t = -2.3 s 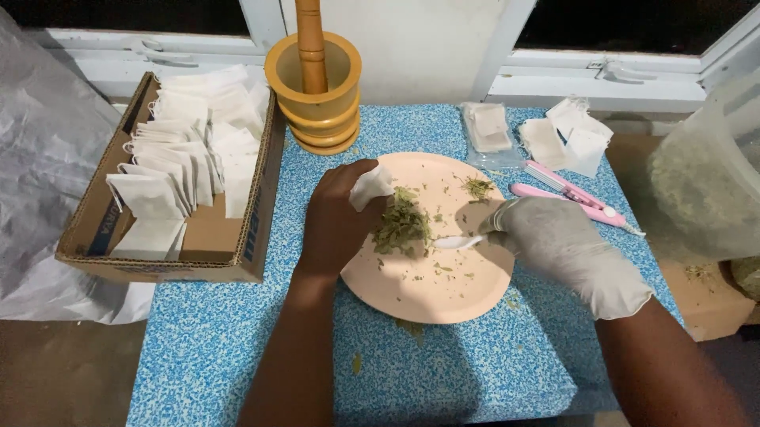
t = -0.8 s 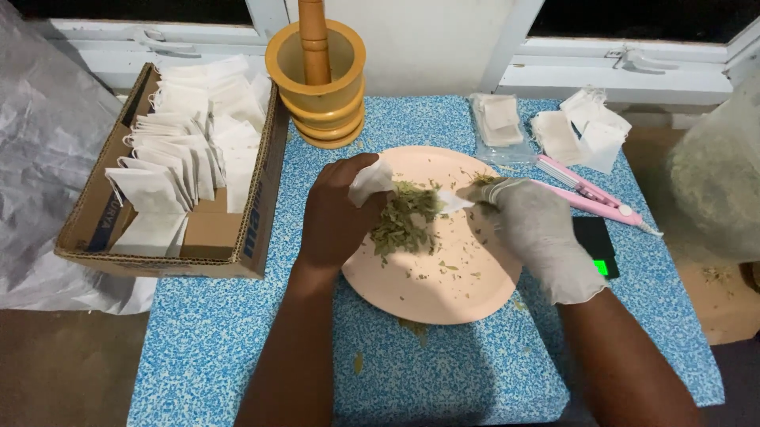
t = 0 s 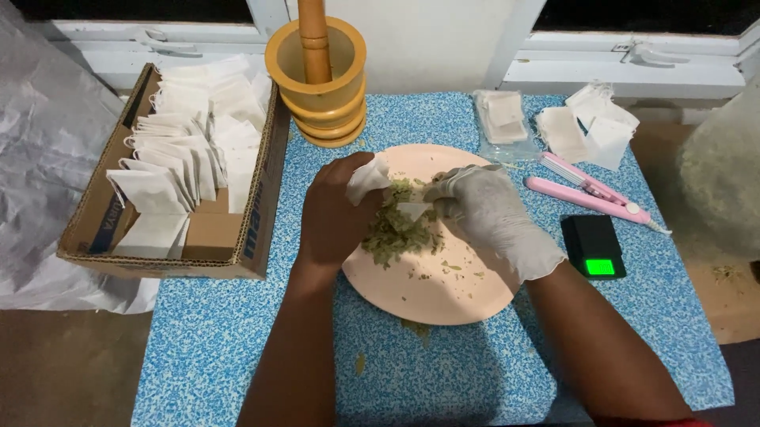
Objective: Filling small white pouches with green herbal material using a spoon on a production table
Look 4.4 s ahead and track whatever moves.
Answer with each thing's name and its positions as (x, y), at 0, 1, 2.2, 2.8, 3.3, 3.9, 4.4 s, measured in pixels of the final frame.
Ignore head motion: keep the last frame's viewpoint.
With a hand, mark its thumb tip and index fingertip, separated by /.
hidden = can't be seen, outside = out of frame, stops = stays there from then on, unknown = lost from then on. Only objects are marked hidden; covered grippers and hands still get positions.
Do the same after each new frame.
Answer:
small white pouch: (367, 180) (373, 182) (415, 202) (419, 196) (418, 197) (403, 198) (352, 176)
white plastic spoon: (418, 209) (449, 211) (447, 187) (438, 178) (435, 176) (433, 167) (435, 158)
left hand: (377, 181)/(371, 149) (382, 183)/(375, 148) (421, 219)/(421, 167) (420, 220)/(419, 167) (434, 225)/(418, 153) (415, 213)/(408, 161) (369, 188)/(351, 138)
right hand: (440, 207)/(431, 198) (456, 214)/(448, 207) (473, 173)/(478, 178) (513, 156)/(506, 173) (520, 148)/(502, 169) (509, 136)/(479, 150) (464, 152)/(474, 150)

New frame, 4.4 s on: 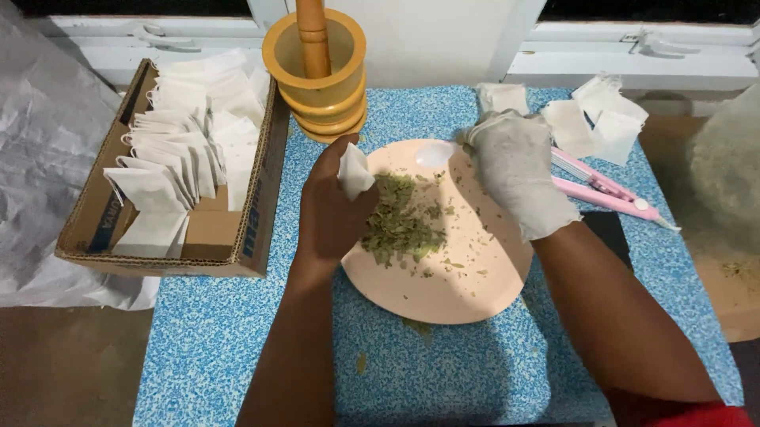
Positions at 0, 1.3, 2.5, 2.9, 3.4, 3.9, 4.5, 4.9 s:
small white pouch: (354, 172) (358, 174) (399, 193) (414, 198) (415, 199) (409, 200) (403, 194) (405, 201)
white plastic spoon: (439, 153) (427, 185) (446, 170) (444, 176) (438, 176) (436, 169) (446, 167) (436, 167)
left hand: (371, 184)/(353, 133) (382, 182)/(357, 134) (402, 206)/(403, 151) (427, 218)/(417, 161) (428, 218)/(415, 167) (421, 217)/(410, 165) (421, 211)/(407, 164) (424, 214)/(413, 167)
right hand: (469, 147)/(479, 145) (443, 183)/(435, 178) (468, 169)/(454, 161) (465, 159)/(462, 155) (465, 154)/(477, 150) (510, 133)/(496, 134) (516, 134)/(495, 157) (504, 128)/(479, 149)

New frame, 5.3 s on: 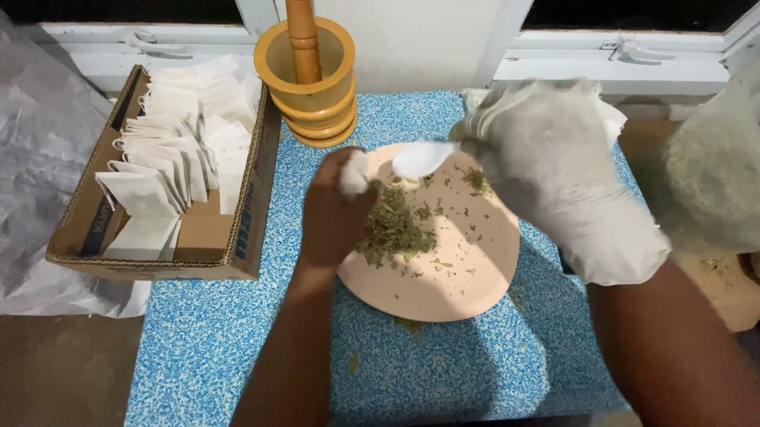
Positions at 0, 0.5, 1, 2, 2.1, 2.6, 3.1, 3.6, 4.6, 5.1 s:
small white pouch: (354, 173) (321, 163) (326, 165) (339, 169) (340, 168) (342, 170) (345, 171) (346, 170) (347, 172) (361, 180)
white plastic spoon: (427, 157) (376, 226) (386, 248) (456, 259) (455, 233) (436, 232) (452, 234) (455, 230) (436, 215) (446, 212)
left hand: (376, 185)/(364, 156) (344, 166)/(321, 137) (350, 168)/(327, 139) (362, 173)/(341, 142) (364, 172)/(342, 142) (367, 174)/(347, 143) (370, 176)/(351, 145) (371, 175)/(352, 144) (372, 175)/(353, 144) (381, 185)/(367, 147)
right hand: (463, 138)/(474, 145) (401, 229)/(398, 222) (411, 246)/(410, 240) (479, 258)/(478, 253) (476, 248)/(480, 244) (466, 236)/(464, 232) (482, 235)/(474, 228) (499, 235)/(490, 229) (454, 219)/(454, 212) (466, 213)/(459, 206)

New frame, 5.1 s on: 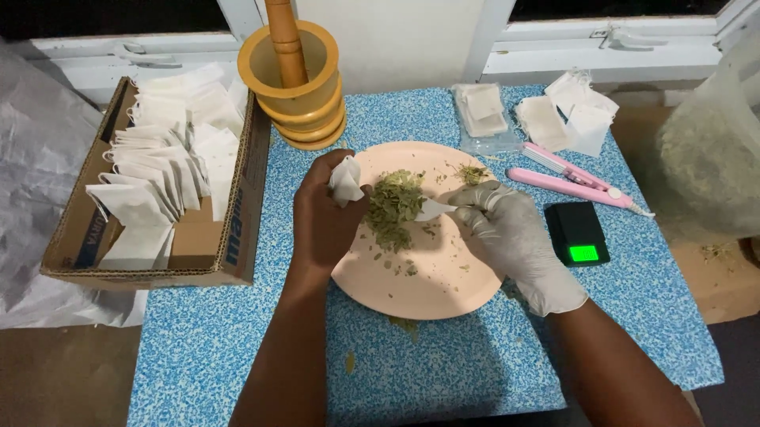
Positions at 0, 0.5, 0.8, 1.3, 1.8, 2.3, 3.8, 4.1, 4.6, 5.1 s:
small white pouch: (346, 181) (363, 188) (375, 192) (381, 195) (383, 196) (393, 200) (379, 177) (380, 163) (413, 181) (410, 189)
white plastic spoon: (435, 209) (445, 203) (450, 184) (437, 177) (426, 183) (417, 185) (448, 132) (440, 203) hidden hidden
left hand: (366, 185)/(350, 148) (372, 197)/(368, 151) (380, 201)/(380, 157) (387, 204)/(381, 163) (387, 204)/(379, 164) (397, 221)/(392, 174) (379, 194)/(377, 159) (374, 191)/(368, 153) (398, 193)/(399, 156) (394, 189)/(398, 173)
right hand: (454, 209)/(447, 202) (468, 207)/(462, 195) (478, 186)/(471, 177) (469, 178)/(462, 169) (456, 183)/(452, 176) (463, 161)/(455, 166) (485, 124)/(483, 123) (468, 203)/(464, 195) (430, 181)/(432, 167) (425, 191)/(428, 178)

